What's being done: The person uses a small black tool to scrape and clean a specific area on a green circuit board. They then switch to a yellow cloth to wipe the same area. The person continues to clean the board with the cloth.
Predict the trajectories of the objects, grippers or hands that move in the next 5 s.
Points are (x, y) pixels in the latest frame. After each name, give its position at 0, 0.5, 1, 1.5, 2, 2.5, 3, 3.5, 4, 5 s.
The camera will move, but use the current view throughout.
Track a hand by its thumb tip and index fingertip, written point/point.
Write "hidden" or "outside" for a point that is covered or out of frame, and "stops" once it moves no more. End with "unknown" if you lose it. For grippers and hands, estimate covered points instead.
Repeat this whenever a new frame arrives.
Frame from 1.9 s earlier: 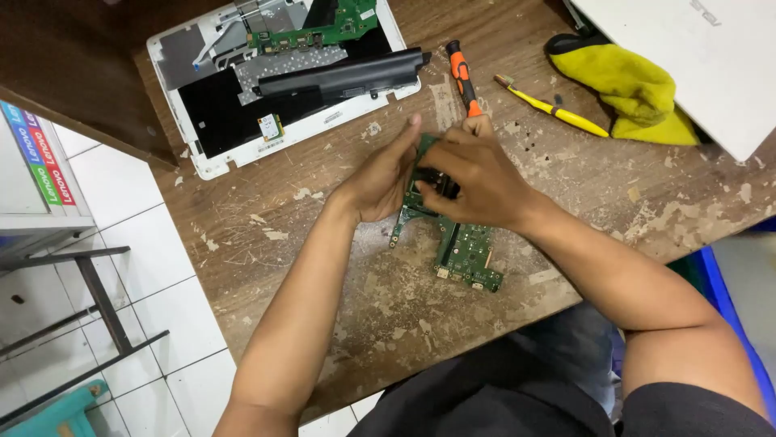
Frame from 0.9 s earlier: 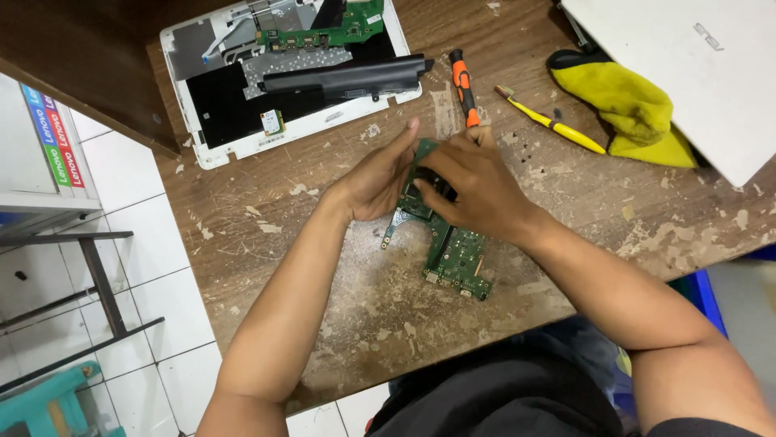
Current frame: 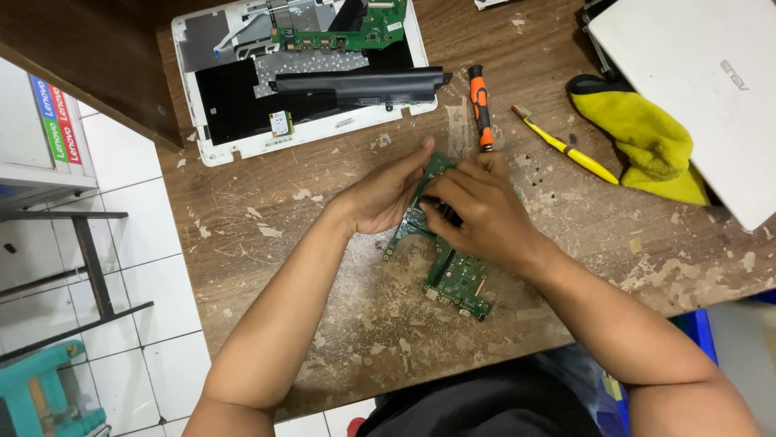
small black tool: (441, 210) (447, 207) (457, 201) (446, 207) (444, 215) (438, 230) (440, 224) (443, 221) (446, 217) (457, 214)
left hand: (427, 138)/(450, 146) (422, 140)/(444, 155) (429, 136)/(453, 152) (441, 133)/(469, 157) (441, 141)/(468, 157) (450, 145)/(461, 143) (444, 140)/(459, 138) (448, 145)/(466, 144) (445, 141)/(463, 140) (440, 144)/(458, 147)
right hand: (421, 201)/(428, 199) (426, 203)/(431, 195) (434, 201)/(436, 194) (423, 202)/(424, 193) (419, 211)/(422, 206) (411, 223)/(419, 224) (417, 215)/(428, 216) (421, 212)/(431, 214) (422, 206)/(430, 209) (437, 214)/(437, 212)

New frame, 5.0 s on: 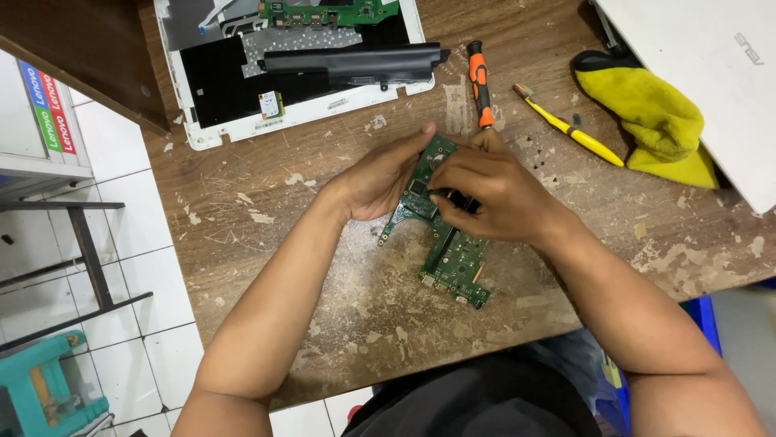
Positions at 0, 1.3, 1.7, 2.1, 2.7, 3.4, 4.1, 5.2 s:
green circuit board: (441, 231) (441, 231) (441, 233) (441, 234) (441, 232) (447, 240) (445, 244) (457, 252)
small black tool: (453, 198) (448, 201) (447, 203) (448, 203) (450, 197) (465, 179) (463, 178) (455, 162)
left hand: (435, 124)/(456, 128) (438, 120)/(454, 124) (443, 119)/(455, 122) (435, 123)/(461, 136) (438, 123)/(454, 129) (445, 191)/(460, 179) (443, 193)/(456, 194) (417, 238)/(423, 209)
right hand: (433, 197)/(433, 195) (427, 197)/(422, 197) (423, 201)/(422, 202) (424, 199)/(422, 198) (424, 191)/(420, 190) (439, 175)/(446, 168) (438, 169)/(440, 163) (447, 176)/(454, 169)

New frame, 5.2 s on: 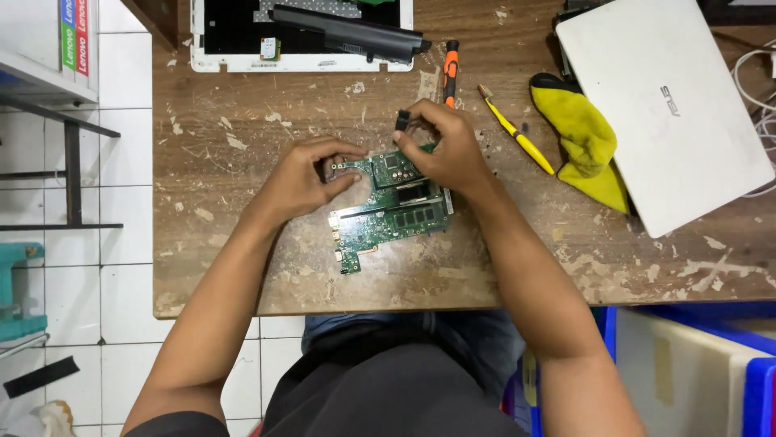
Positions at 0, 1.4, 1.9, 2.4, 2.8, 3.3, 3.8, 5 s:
small black tool: (404, 123) (393, 149) (397, 151) (400, 152) (400, 154) (401, 159) (393, 156) (401, 154)
left hand: (358, 181)/(367, 155) (338, 118)/(340, 124) (349, 113)/(338, 122) (352, 105)/(343, 116) (369, 105)/(352, 124) (379, 112)/(361, 123) (383, 120)/(364, 127) (385, 112)/(367, 122)
right hand: (395, 133)/(401, 128) (385, 154)/(383, 151) (382, 153)/(382, 150) (386, 154)/(389, 153) (383, 154)/(389, 155) (384, 161)/(388, 159) (377, 153)/(373, 146) (385, 155)/(381, 151)

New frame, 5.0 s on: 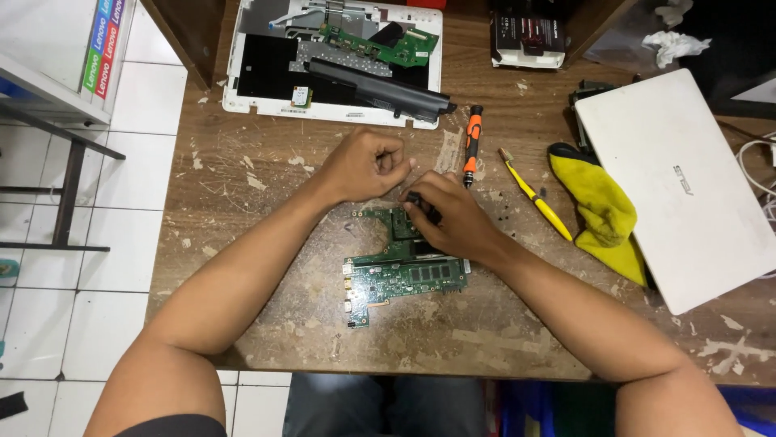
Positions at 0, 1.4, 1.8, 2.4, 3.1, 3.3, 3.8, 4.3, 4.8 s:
left hand: (409, 163)/(390, 172) (411, 162)/(396, 173) (410, 160)/(394, 172) (412, 158)/(395, 172) (411, 159)/(396, 173) (411, 159)/(394, 172) (411, 175)/(403, 180) (397, 190)/(405, 188) (394, 205)/(405, 197)

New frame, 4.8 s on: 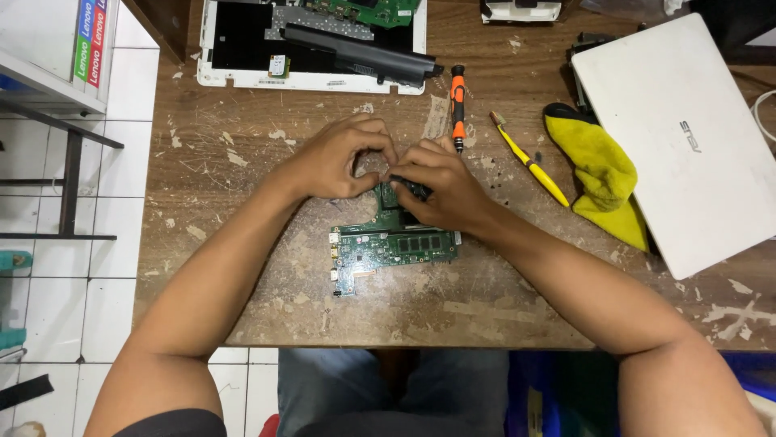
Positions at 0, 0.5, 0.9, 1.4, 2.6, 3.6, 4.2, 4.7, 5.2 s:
small black tool: (410, 187) (408, 187) (408, 187) (408, 191) (406, 192) (408, 189) (415, 180) (418, 175) (418, 174)
left hand: (378, 176)/(389, 168) (369, 179)/(393, 163) (366, 187)/(395, 165) (364, 187)/(400, 157) (364, 190)/(400, 162) (377, 191)/(388, 176) (374, 187)/(378, 181) stops

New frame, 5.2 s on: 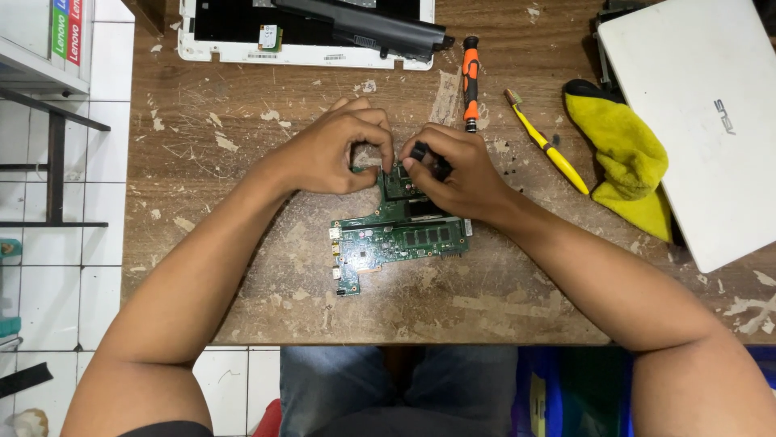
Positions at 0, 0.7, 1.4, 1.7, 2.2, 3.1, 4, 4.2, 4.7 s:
small black tool: (428, 159) (422, 163) (421, 168) (418, 172) (420, 176) (421, 178) (420, 172) (418, 169) (419, 165)
right hand: (405, 157)/(399, 158) (396, 163)/(394, 163) (399, 162)/(388, 158) (394, 169)/(380, 164) (397, 173)/(385, 168) (398, 173)/(386, 169) (396, 166)/(383, 158) (393, 167)/(384, 160) (396, 161)/(387, 155)

